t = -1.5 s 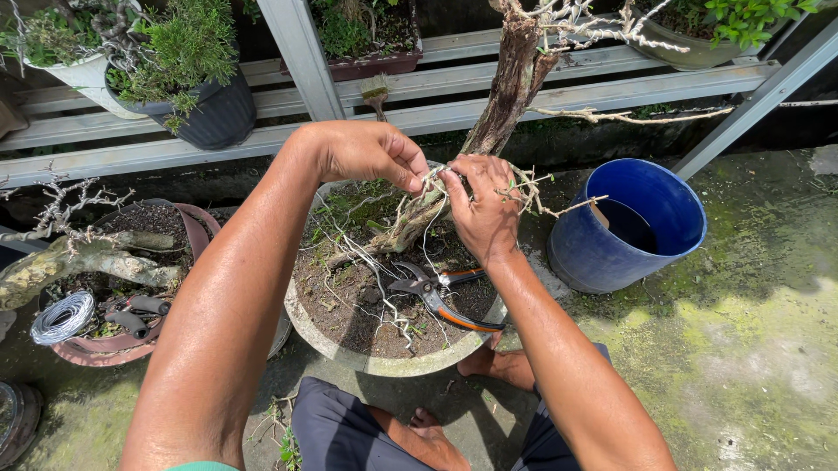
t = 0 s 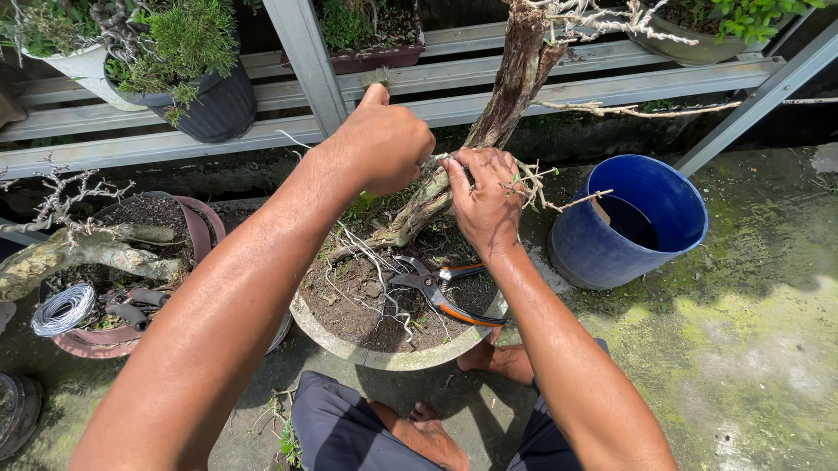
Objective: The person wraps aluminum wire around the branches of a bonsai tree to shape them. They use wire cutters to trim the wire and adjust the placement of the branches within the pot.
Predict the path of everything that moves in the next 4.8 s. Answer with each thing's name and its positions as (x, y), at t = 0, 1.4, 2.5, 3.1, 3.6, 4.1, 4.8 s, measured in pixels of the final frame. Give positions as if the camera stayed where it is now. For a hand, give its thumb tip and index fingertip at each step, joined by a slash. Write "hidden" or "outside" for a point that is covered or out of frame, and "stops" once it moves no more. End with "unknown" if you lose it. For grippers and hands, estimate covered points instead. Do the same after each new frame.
thin aluminum wire piece: (296, 140) (432, 163) (422, 170) (424, 175) (424, 168) hidden hidden
left hand: (399, 161)/(396, 173) (424, 161)/(420, 176) (418, 173)/(415, 183) (418, 178)/(416, 186) (424, 170)/(420, 177) (284, 177)/(268, 158) (323, 204)/(306, 179)
right hand: (447, 161)/(452, 161) (442, 164)/(449, 158) (443, 166)/(457, 155) (478, 246)/(496, 226) (458, 302)/(470, 276) (462, 322)/(480, 278) (454, 320)/(446, 262)

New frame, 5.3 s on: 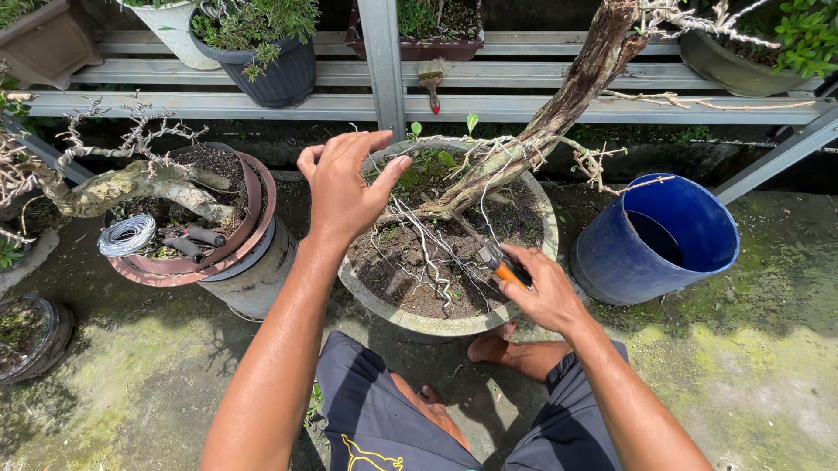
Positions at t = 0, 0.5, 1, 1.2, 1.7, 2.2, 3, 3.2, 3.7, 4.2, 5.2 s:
orange and black pruning shears: (495, 260) (472, 263) (476, 260) (476, 260) (476, 260) (476, 260) (476, 260) (476, 260) (476, 260) (471, 264) (451, 211)
left hand: (406, 161)/(392, 137) (427, 150)/(423, 117) (430, 149)/(432, 132) (423, 147)/(427, 139) (428, 137)/(433, 132) (422, 138)/(427, 124) (432, 136)/(426, 139) (426, 136)/(420, 135) (424, 148)/(408, 104) (385, 170)/(390, 159) (386, 172)/(393, 165)
right hand: (503, 288)/(502, 247) (484, 297)/(489, 252) (469, 141)/(467, 123) (454, 147)/(451, 142) (449, 142)/(461, 145) (463, 123)/(459, 128) (455, 137)/(455, 141) (456, 138)/(455, 140) (487, 140)/(488, 107) (480, 300)/(499, 247) (449, 235)/(458, 210)

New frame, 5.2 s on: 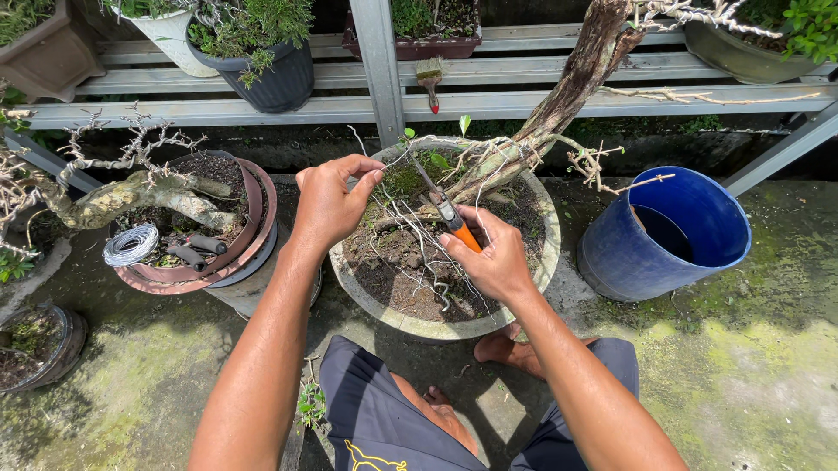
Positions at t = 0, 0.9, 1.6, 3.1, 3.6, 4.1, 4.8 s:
orange and black pruning shears: (448, 213) (452, 222) (465, 267) stops
thin aluminum wire piece: (389, 164) (385, 175) (412, 277) (467, 371) (460, 377) (477, 349) (480, 307)
left hand: (380, 176)/(386, 169) (376, 182)/(382, 178) (398, 261)/(397, 259) (446, 348)/(440, 348) (441, 343)/(440, 351) (437, 316)/(432, 318) (432, 293)/(431, 296)
right hand: (446, 237)/(455, 212) (455, 250)/(466, 211) (480, 265)/(488, 254) (479, 385)/(485, 395) (475, 401)/(489, 410) (496, 366)/(511, 379) (531, 324)/(534, 340)

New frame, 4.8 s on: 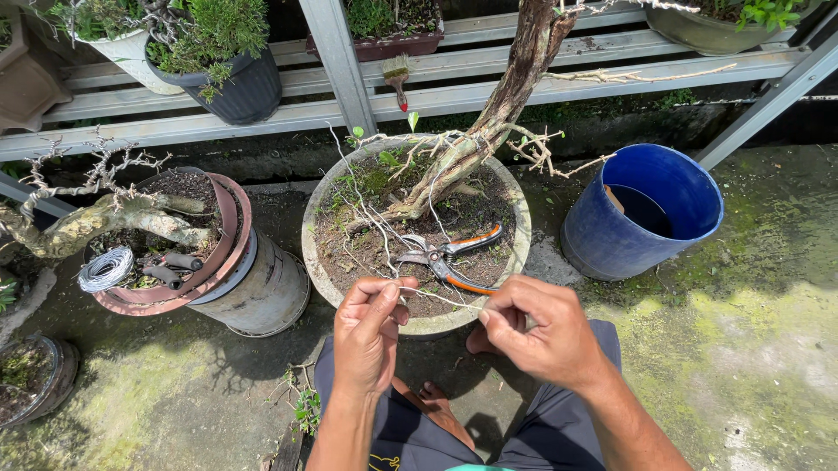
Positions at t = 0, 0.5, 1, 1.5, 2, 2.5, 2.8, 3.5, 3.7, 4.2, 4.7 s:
thin aluminum wire piece: (440, 298) (430, 170) (405, 127) (389, 116) (411, 127) (411, 94) (421, 89) (407, 108) (405, 119) (400, 137) (402, 136)
left hand: (395, 289)/(395, 291) (403, 190)/(403, 191) (394, 146)/(376, 113) (382, 121)/(386, 120) (393, 104)/(396, 97) (406, 92)/(410, 88) (414, 75)/(420, 73) (399, 96)/(406, 89) (391, 104)/(397, 103) (374, 127)/(377, 124) (375, 132)/(376, 126)
right hand: (486, 310)/(490, 325) (439, 151)/(435, 145) (421, 113)/(410, 114) (403, 115)/(390, 90) (451, 144)/(426, 135) (454, 113)/(437, 108) (429, 128)/(452, 132) (430, 126)/(423, 138) (428, 131)/(423, 137) (451, 132)/(423, 139) (441, 128)/(422, 139)

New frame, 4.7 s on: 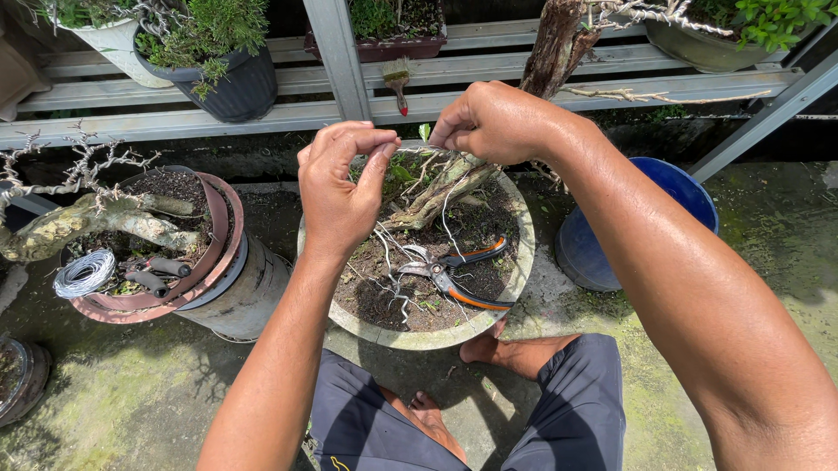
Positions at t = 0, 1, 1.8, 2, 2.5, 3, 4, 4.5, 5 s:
thin aluminum wire piece: (416, 149) (417, 166) (419, 160) (420, 166) (421, 174) (419, 175) (437, 170) (428, 170) (428, 172)
left hand: (391, 145)/(392, 139) (390, 185)/(393, 178) (394, 174)/(395, 167) (395, 187)/(401, 175) (396, 193)/(400, 188) (395, 197)/(398, 190) (451, 172)/(444, 156) (445, 162)/(442, 165) (436, 168)/(441, 169)
right hand: (456, 142)/(435, 151) (448, 156)/(438, 155) (456, 147)/(443, 150) (452, 146)/(440, 151) (461, 151)/(444, 158) (455, 159)/(450, 157) (466, 149)/(442, 156) (434, 153)/(437, 157) (446, 149)/(440, 155)

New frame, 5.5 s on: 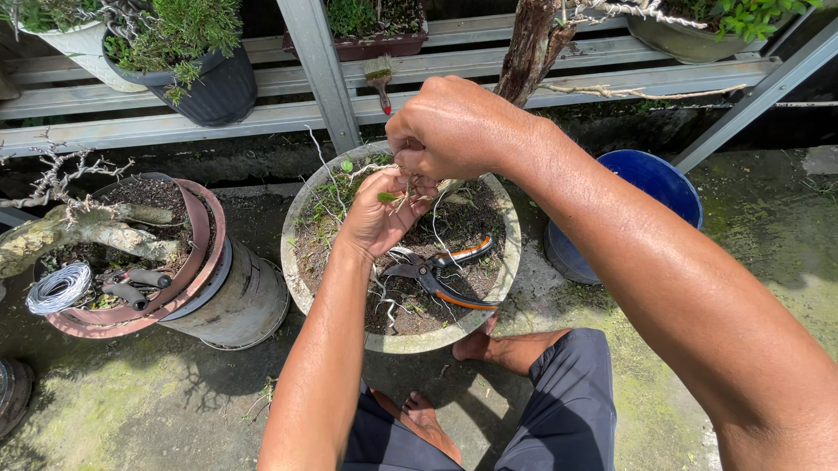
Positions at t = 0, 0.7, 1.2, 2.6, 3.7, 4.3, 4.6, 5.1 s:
thin aluminum wire piece: (407, 183) (405, 174) (402, 176) (401, 166) stops
left hand: (408, 182)/(418, 174) (405, 157)/(421, 163) (401, 162)/(410, 161) (404, 154)/(409, 160) (405, 153)/(413, 157) stops
right hand: (416, 155)/(420, 158) (414, 149)/(427, 142) (415, 151)/(424, 151) (418, 146)/(417, 138) (420, 136)/(424, 129) (420, 135)/(422, 129) (415, 141)/(412, 140) (416, 140)/(413, 140)

